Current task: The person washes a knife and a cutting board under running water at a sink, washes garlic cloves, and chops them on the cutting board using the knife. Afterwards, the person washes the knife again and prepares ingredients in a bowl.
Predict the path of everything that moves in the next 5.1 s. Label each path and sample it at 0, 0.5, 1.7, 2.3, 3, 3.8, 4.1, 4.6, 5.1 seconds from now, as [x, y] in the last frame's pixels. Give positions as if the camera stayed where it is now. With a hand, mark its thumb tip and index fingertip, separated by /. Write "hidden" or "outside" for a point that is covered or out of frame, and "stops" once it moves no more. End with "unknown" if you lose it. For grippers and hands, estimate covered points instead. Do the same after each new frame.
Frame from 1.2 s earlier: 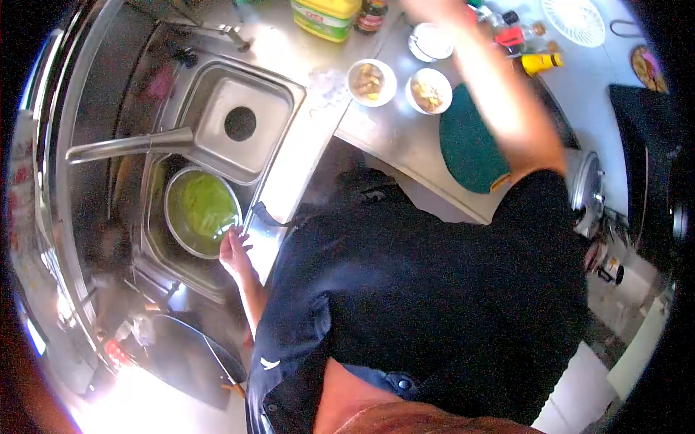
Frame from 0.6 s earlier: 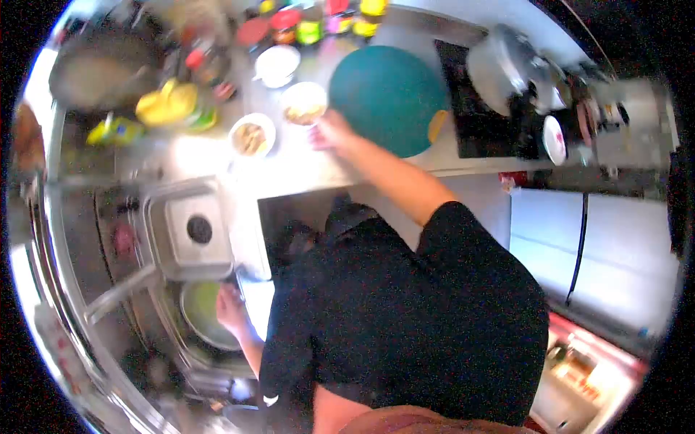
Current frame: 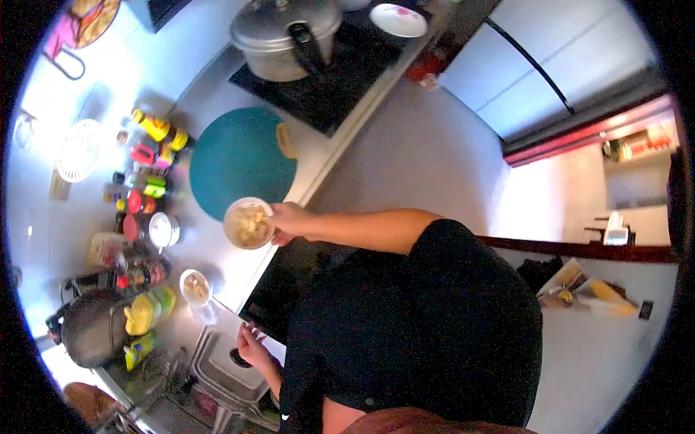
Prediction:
small white bowl of garlic and ginger: [250, 222] [424, 115] [412, 1] [403, 0] stops
clear plastic wrap: [203, 312] [203, 312] [203, 312] [203, 312] [203, 312] [207, 310] [212, 327] [226, 325] [221, 306]
left hand: [242, 328]/[243, 322] [274, 262]/[274, 258] [376, 211]/[383, 214] [442, 248]/[443, 246] [430, 318]/[427, 315] [299, 375]/[300, 370] [237, 369]/[233, 366] [214, 334]/[217, 332] [191, 319]/[199, 313]
right hand: [266, 219]/[262, 217] [432, 128]/[426, 125] [420, 7]/[415, 11] [419, 28]/[418, 34] [335, 206]/[344, 207] [217, 318]/[210, 315] [213, 331]/[209, 329] [212, 324]/[213, 318] [214, 297]/[214, 292]

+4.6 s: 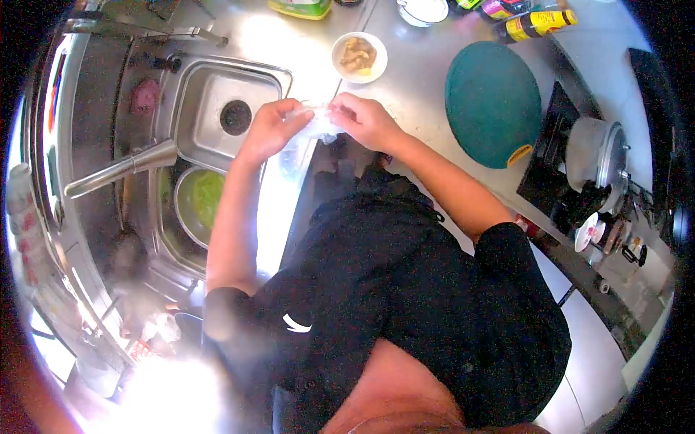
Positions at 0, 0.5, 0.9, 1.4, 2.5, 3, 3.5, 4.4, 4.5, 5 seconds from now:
small white bowl of ginger pieces: [358, 58] [358, 58] [358, 58] [358, 58] [358, 58] [360, 58] [368, 77] [489, 181] [497, 205] [516, 295]
clear plastic wrap: [317, 122] [339, 103] [357, 96] [341, 94] [358, 68] [358, 59] [364, 76] [478, 177] [487, 199] [512, 283]
left hand: [309, 118]/[308, 118] [312, 71]/[324, 80] [336, 99]/[331, 97] [297, 83]/[305, 76] [319, 53]/[317, 60] [333, 30]/[327, 41] [339, 47]/[351, 50] [493, 142]/[490, 146] [506, 168]/[503, 172] [531, 273]/[522, 273]
right hand: [330, 117]/[334, 112] [367, 108]/[368, 102] [385, 89]/[384, 80] [395, 108]/[393, 94] [405, 62]/[399, 71] [384, 44]/[384, 56] [402, 58]/[396, 72] [486, 201]/[490, 188] [494, 221]/[499, 205] [513, 302]/[515, 290]

